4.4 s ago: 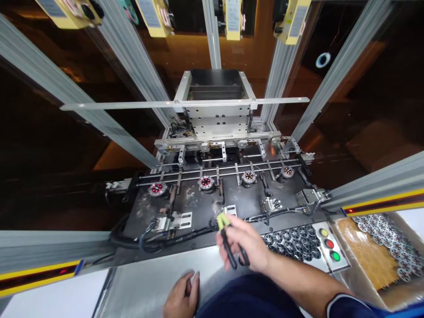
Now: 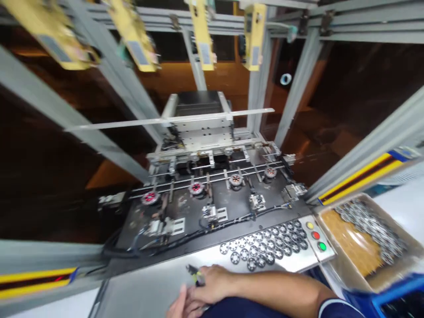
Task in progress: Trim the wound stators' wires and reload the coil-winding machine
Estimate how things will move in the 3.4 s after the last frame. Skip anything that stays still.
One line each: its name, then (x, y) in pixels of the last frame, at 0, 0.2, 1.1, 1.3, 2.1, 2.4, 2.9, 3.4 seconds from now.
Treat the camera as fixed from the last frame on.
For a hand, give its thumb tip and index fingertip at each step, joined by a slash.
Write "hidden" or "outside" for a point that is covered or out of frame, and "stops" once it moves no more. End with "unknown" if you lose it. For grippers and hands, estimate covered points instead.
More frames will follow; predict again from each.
green-and-black wire cutters: (197, 276) (201, 269) (204, 264) stops
red wound stator: (150, 198) (150, 198) (150, 198) (150, 198) (145, 195) (145, 225) (142, 294) (145, 295)
red wound stator: (197, 188) (197, 188) (197, 188) (197, 188) (188, 184) (203, 251) (154, 288) (162, 283)
right hand: (190, 299)/(196, 278) (199, 300)/(207, 267) unknown

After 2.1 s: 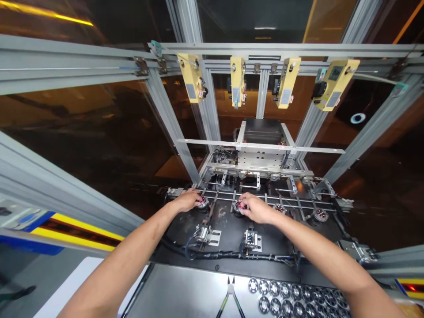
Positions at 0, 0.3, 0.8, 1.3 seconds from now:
red wound stator: (200, 201) (194, 228) (178, 299) (196, 310)
red wound stator: (241, 206) (248, 288) (191, 300) (209, 305)
left hand: (203, 202)/(204, 196) (169, 228)/(176, 226) (182, 305)/(188, 301) (257, 223)/(258, 212)
right hand: (237, 212)/(237, 209) (251, 294)/(245, 292) (187, 313)/(188, 301) (321, 221)/(319, 213)

